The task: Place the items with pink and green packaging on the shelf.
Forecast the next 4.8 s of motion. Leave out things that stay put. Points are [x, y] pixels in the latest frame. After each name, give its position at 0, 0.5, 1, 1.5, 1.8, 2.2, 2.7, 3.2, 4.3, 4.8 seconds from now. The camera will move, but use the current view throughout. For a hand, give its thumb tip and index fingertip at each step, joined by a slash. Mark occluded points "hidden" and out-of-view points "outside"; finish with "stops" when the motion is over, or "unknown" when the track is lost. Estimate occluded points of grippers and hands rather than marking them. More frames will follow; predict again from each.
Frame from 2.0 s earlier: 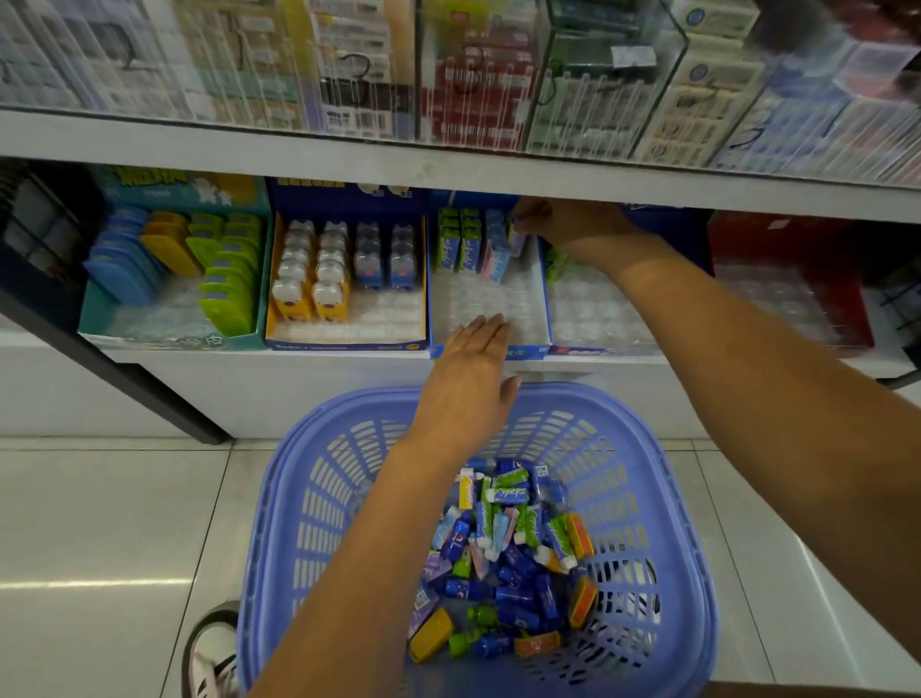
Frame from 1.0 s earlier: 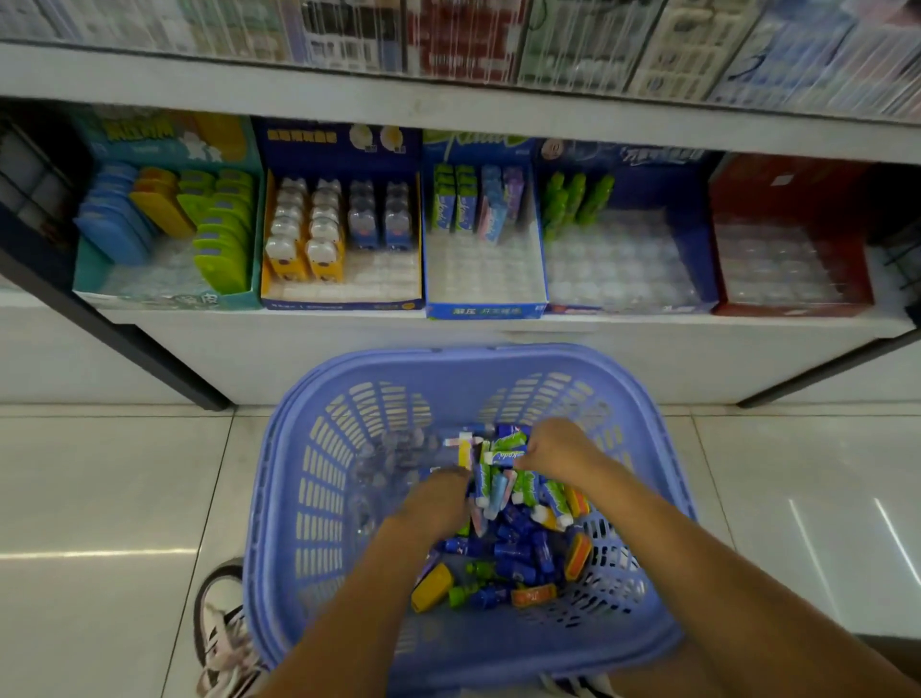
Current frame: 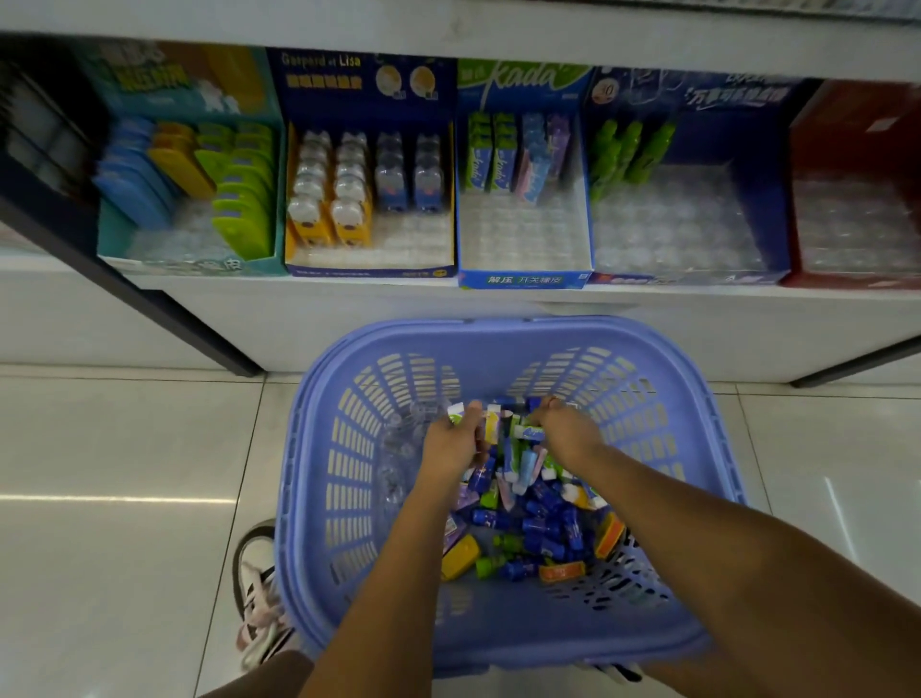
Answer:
green and blue wrapped eraser: [528, 432] [528, 417] [498, 170] [480, 172] stops
green and blue wrapped eraser: [458, 414] [457, 383] [434, 325] [425, 312] [448, 289] [477, 248] [513, 174] [509, 178] stops
pink and blue wrapped eraser: hidden hidden hidden hidden hidden hidden hidden hidden [523, 463] [536, 413]
left hand: [478, 405]/[481, 437] [471, 368]/[488, 384] [406, 264]/[458, 306] [398, 259]/[452, 283] [445, 277]/[456, 276] [474, 248]/[468, 228] [530, 308]/[510, 238] [528, 308]/[510, 237] [471, 491]/[468, 459] [545, 450]/[532, 431]
right hand: [553, 434]/[535, 416] [536, 417]/[535, 401] [504, 157]/[510, 138] [487, 154]/[489, 135] [484, 171]/[486, 152] [501, 232]/[495, 213] [525, 143]/[510, 133] [514, 154]/[502, 147] [506, 479]/[547, 424] [520, 427]/[527, 419]

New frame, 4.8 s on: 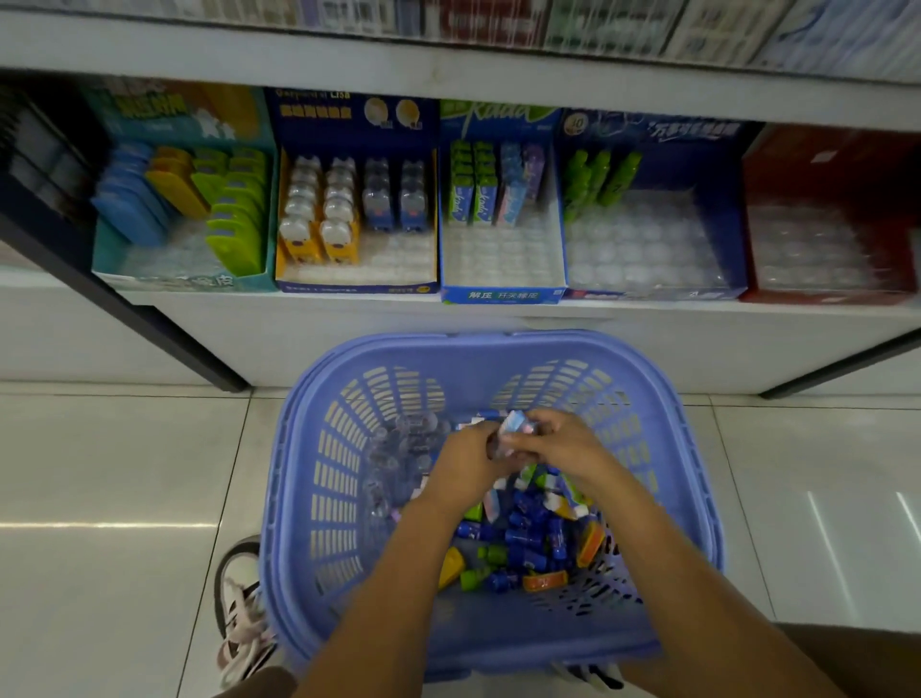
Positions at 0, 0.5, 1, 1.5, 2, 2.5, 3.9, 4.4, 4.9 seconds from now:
pink and blue wrapped eraser: [518, 423] [563, 261] [530, 209] [513, 209] [510, 212] [508, 216] [514, 195] stops
pink and blue wrapped eraser: [502, 440] [470, 301] [446, 290] [460, 291] [463, 286] [462, 285] [512, 221] stops
left hand: [527, 458]/[515, 440] [481, 309]/[503, 310] [448, 292]/[480, 290] [463, 295]/[493, 290] [467, 288]/[488, 277] [468, 300]/[474, 288] [512, 322]/[496, 256] [477, 463]/[483, 449] [480, 461]/[478, 438]
right hand: [502, 437]/[510, 429] [577, 254]/[577, 242] [522, 190]/[545, 188] [501, 167]/[543, 184] [488, 175]/[531, 198] [488, 190]/[533, 208] [523, 219]/[528, 209] [538, 439]/[553, 448] [558, 454]/[558, 452]

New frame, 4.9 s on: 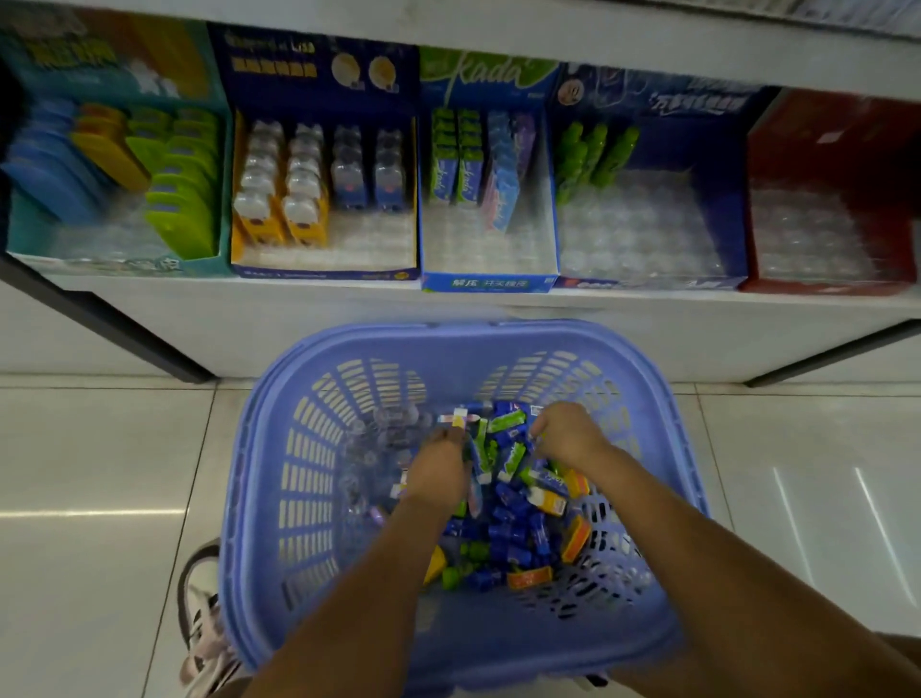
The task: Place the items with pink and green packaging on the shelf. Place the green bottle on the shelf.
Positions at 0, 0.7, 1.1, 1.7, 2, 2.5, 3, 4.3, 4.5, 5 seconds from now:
green and blue wrapped eraser: hidden [579, 413] [566, 324] [445, 186] stops
green and blue wrapped eraser: hidden hidden [498, 396] [397, 347] [416, 310] [475, 174] [473, 194] stops
small green bottle: hidden hidden hidden hidden hidden hidden hidden [449, 461] [416, 444] [391, 446]
left hand: [463, 456]/[461, 432] [481, 475]/[476, 455] [499, 391]/[486, 396] [379, 319]/[438, 341] [414, 302]/[433, 301] [472, 246]/[442, 204] [490, 316]/[469, 243] [461, 473]/[451, 471] [418, 456]/[416, 460] [414, 455]/[398, 471]
right hand: [544, 448]/[544, 447] [583, 417]/[579, 397] [579, 318]/[592, 298] [452, 171]/[449, 150] [447, 181]/[455, 164] [493, 159]/[504, 139] [471, 177]/[477, 162] [452, 447]/[465, 458] [454, 457]/[472, 466] [438, 480]/[463, 483]

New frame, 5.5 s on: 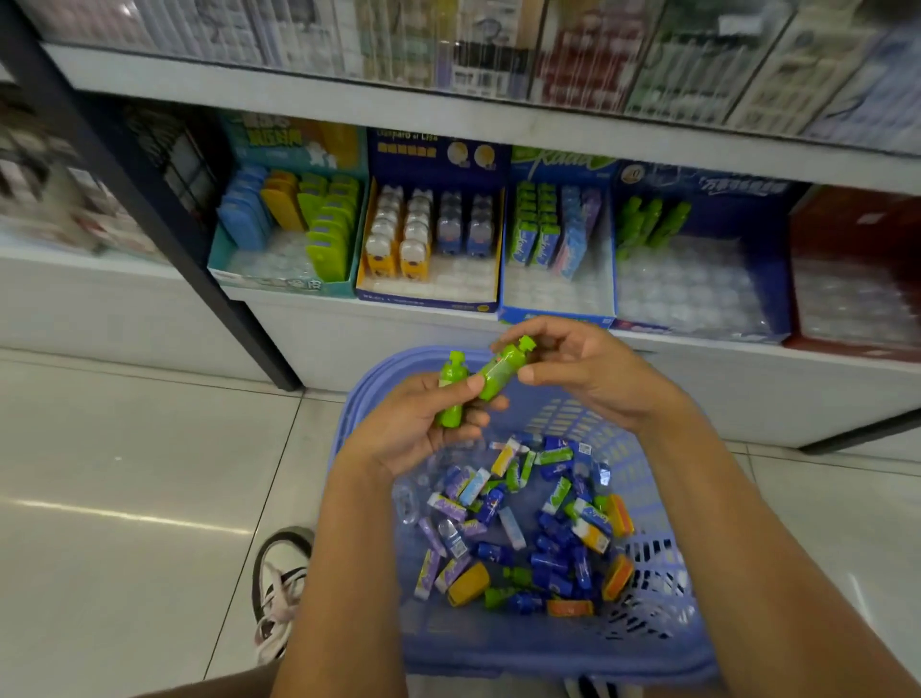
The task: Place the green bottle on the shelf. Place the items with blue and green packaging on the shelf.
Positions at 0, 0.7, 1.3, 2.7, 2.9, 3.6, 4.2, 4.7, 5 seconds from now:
small green bottle: [452, 389] [524, 331] [628, 293] [684, 239] [680, 239] stops
small green bottle: [504, 368] [583, 313] [681, 228] [648, 239] stops
left hand: [482, 381]/[503, 389] [561, 334]/[563, 315] [657, 281]/[643, 322] [671, 344]/[663, 298] [669, 349]/[666, 296] [596, 410]/[594, 403] [481, 519]/[476, 508] [509, 473]/[510, 480] [491, 431]/[517, 453]
right hand: [514, 373]/[499, 342] [605, 318]/[593, 280] [690, 227]/[697, 215] [681, 238]/[689, 229] [667, 237]/[689, 227] [688, 307]/[667, 300] [592, 500]/[585, 499] [553, 479]/[543, 474] [576, 499]/[552, 492]

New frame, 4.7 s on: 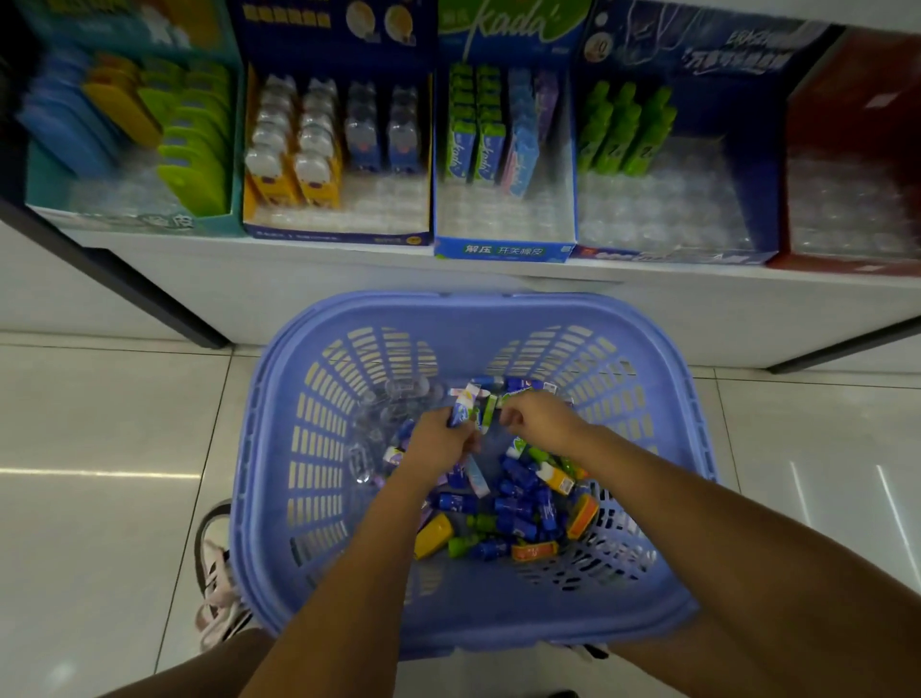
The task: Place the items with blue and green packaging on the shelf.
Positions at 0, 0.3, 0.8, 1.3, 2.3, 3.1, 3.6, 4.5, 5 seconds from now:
green and blue wrapped eraser: [462, 409] [447, 410] [438, 393] [452, 300] [409, 252] [503, 151] [492, 172] stops
green and blue wrapped eraser: hidden hidden [499, 406] [509, 317] [458, 161] stops
left hand: [467, 425]/[467, 433] [442, 383]/[472, 405] [454, 385]/[454, 412] [502, 326]/[496, 321] [386, 229]/[403, 236] [500, 277]/[485, 213] [499, 285]/[484, 212] [438, 471]/[432, 423] [439, 454]/[439, 435]
right hand: [515, 426]/[504, 421] [541, 443]/[516, 437] [500, 407]/[499, 398] [509, 304]/[500, 260] [464, 157]/[457, 134] [504, 144]/[516, 121] [488, 150]/[496, 135] [466, 425]/[493, 433] [464, 435]/[497, 439]

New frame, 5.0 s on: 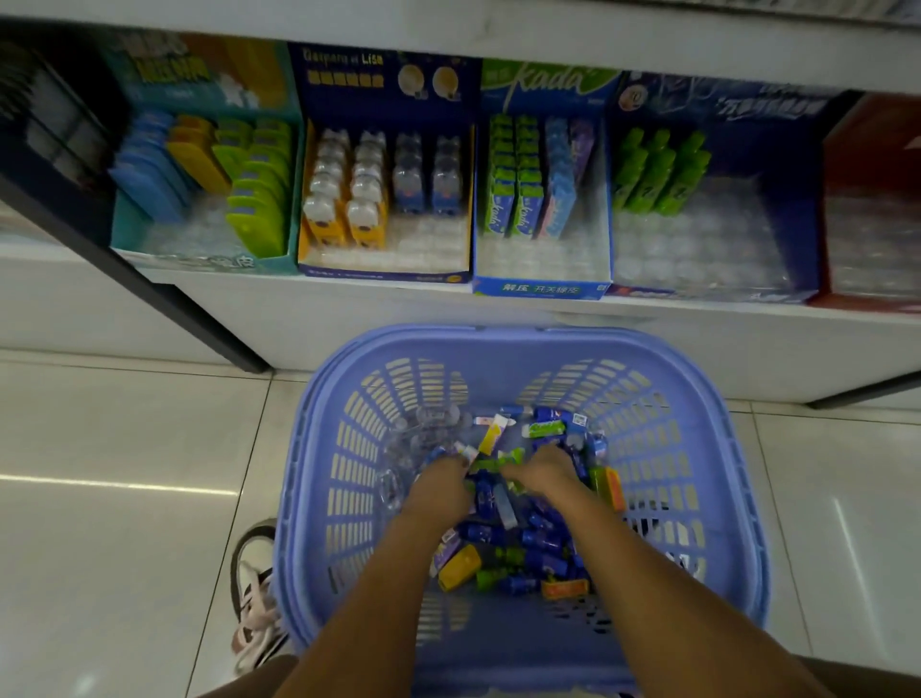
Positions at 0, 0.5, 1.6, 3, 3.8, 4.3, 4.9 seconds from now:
green and blue wrapped eraser: hidden [596, 423] [528, 208] [499, 218] stops
green and blue wrapped eraser: hidden [562, 386] [450, 303] [460, 286] [534, 207] [524, 226] [523, 221]
left hand: [469, 483]/[468, 463] [578, 409]/[573, 388] [449, 293]/[485, 311] [470, 299]/[469, 288] [546, 316]/[523, 243] [539, 330]/[525, 257] [467, 497]/[467, 468]
right hand: [494, 465]/[528, 470] [591, 401]/[576, 406] [535, 209]/[545, 190] [508, 206]/[520, 200] [548, 198]/[552, 179] [524, 216]/[525, 194] [555, 435]/[545, 411]

